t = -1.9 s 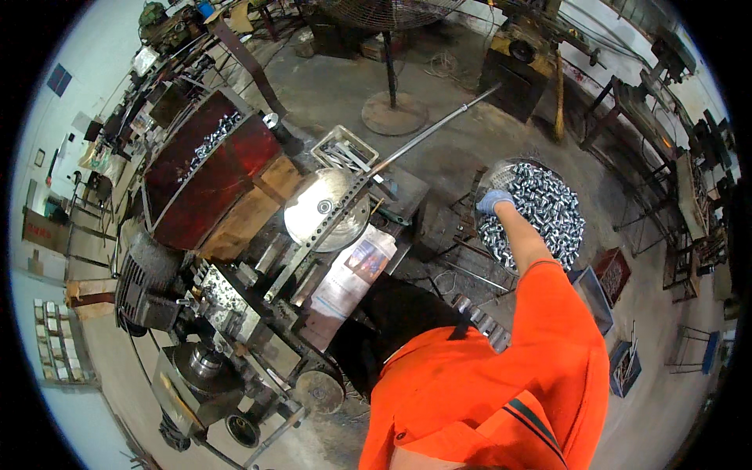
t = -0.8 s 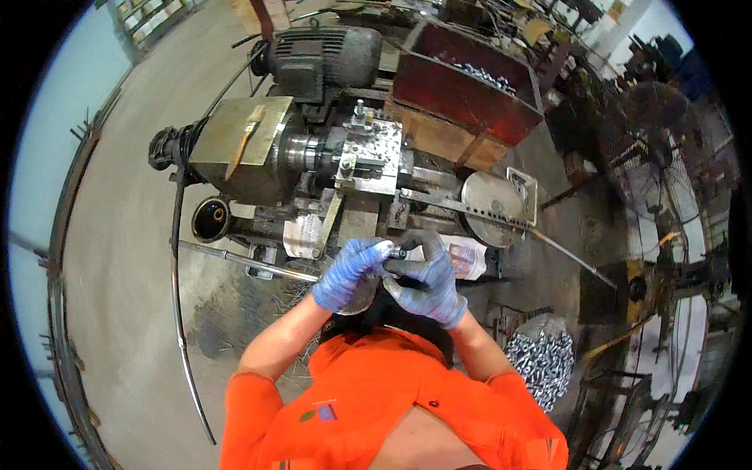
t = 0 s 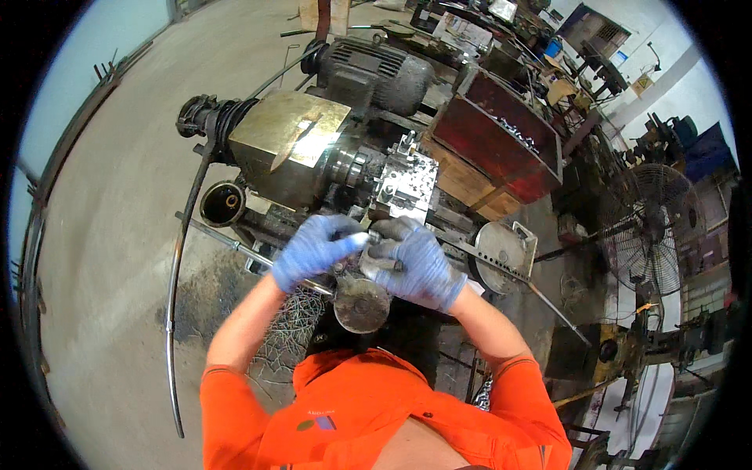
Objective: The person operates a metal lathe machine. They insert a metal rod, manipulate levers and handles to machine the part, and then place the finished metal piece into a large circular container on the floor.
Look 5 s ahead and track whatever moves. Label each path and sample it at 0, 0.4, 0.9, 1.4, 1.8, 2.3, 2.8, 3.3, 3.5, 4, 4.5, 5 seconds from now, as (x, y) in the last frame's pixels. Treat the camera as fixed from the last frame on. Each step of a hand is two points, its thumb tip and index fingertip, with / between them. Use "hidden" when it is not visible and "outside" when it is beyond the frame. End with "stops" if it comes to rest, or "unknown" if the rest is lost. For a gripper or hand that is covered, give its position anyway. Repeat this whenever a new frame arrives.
small shiny metal workpiece: (372, 237) (372, 180) (369, 179) hidden hidden hidden (373, 174) stops
short dark metal piece: hidden hidden hidden hidden hidden (391, 185) (468, 275) (458, 319) (462, 318) (473, 312) (485, 310) hidden
wooden-handled brush: (294, 142) (294, 142) (294, 142) (294, 142) (294, 142) (294, 142) (297, 136) (362, 186) (364, 187) (311, 150) (294, 143) (292, 144)
long bent steel clamping lever: (174, 282) (174, 282) (180, 263) (174, 292) (143, 277) (136, 248) (150, 263) stops
left hand: (360, 239)/(357, 234) (173, 265)/(163, 258) (188, 275)/(179, 278) (182, 313)/(172, 315) (142, 291)/(136, 286) (145, 246)/(139, 239) (297, 159)/(284, 132) (364, 199)/(359, 187) (363, 202)/(357, 196) (302, 167)/(299, 156) (289, 162)/(283, 142) (225, 270)/(221, 272)
right hand: (370, 272)/(371, 251) (357, 194)/(380, 189) (355, 193)/(376, 187) (355, 191)/(373, 185) (352, 189)/(378, 186) (373, 189)/(384, 180) (455, 275)/(461, 272) (445, 318)/(448, 315) (447, 316)/(450, 313) (462, 308)/(465, 304) (471, 305)/(472, 300) (537, 293)/(538, 294)

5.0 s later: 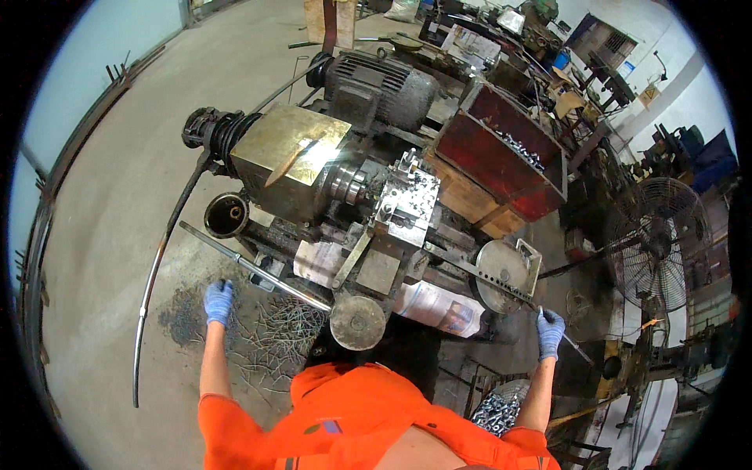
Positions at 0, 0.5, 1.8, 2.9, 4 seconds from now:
steel carriage lever with large disc: (563, 335) (563, 336) (526, 364) stops
left hand: (227, 280)/(223, 282) (246, 264)/(245, 267) (211, 228)/(213, 232) stops
right hand: (539, 310)/(540, 311) (537, 316)/(538, 318) (530, 409)/(536, 412) (526, 411)/(534, 412) (523, 414)/(530, 414)

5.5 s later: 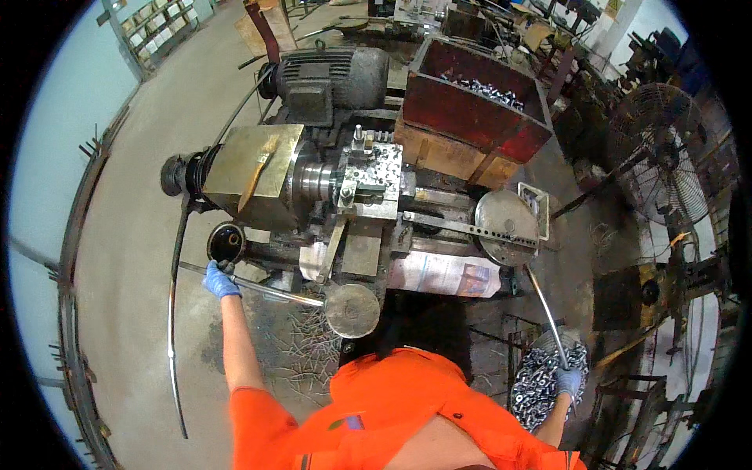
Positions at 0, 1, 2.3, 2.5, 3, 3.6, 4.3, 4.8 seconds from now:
steel carriage lever with large disc: (550, 320) (548, 322) (548, 323) (552, 321) (579, 266) (567, 270) stops
lathe carriage with shiny tool block: (370, 177) (383, 175) (385, 175) (392, 172) (373, 178) (332, 180) (311, 200) (311, 200)
left hand: (213, 259)/(216, 259) (209, 260)/(216, 260) (211, 259)/(218, 259) (210, 259)/(217, 259) (215, 262)/(221, 261) (266, 282)/(263, 281) (280, 290)/(276, 291) (189, 296)/(184, 288)
right hand: (560, 368)/(569, 372) (556, 375)/(564, 376) (555, 375)/(562, 377) (547, 350)/(557, 352) (577, 268)/(586, 268) (535, 299)/(550, 295) (501, 261)/(507, 256) (335, 177)/(354, 174)

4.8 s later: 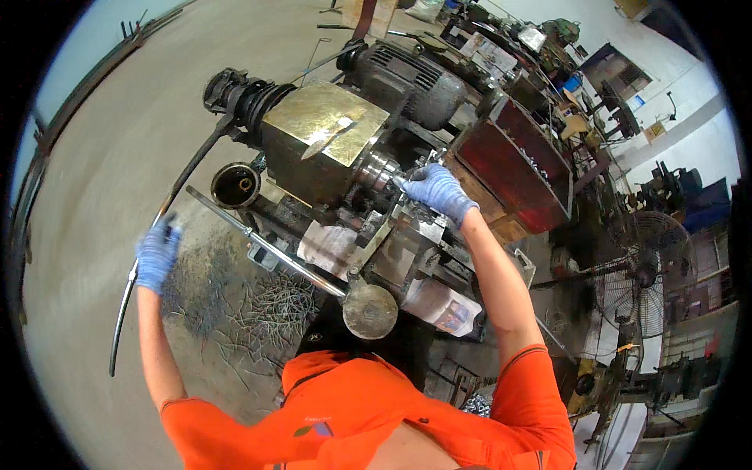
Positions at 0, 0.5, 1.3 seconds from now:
long bent steel clamping lever: (150, 233) (144, 225) (187, 244)
left hand: (176, 229)/(172, 217) (144, 216)/(140, 222) (194, 248)/(180, 258)
right hand: (400, 178)/(411, 183) (400, 176)/(406, 183) (374, 190)/(393, 193)

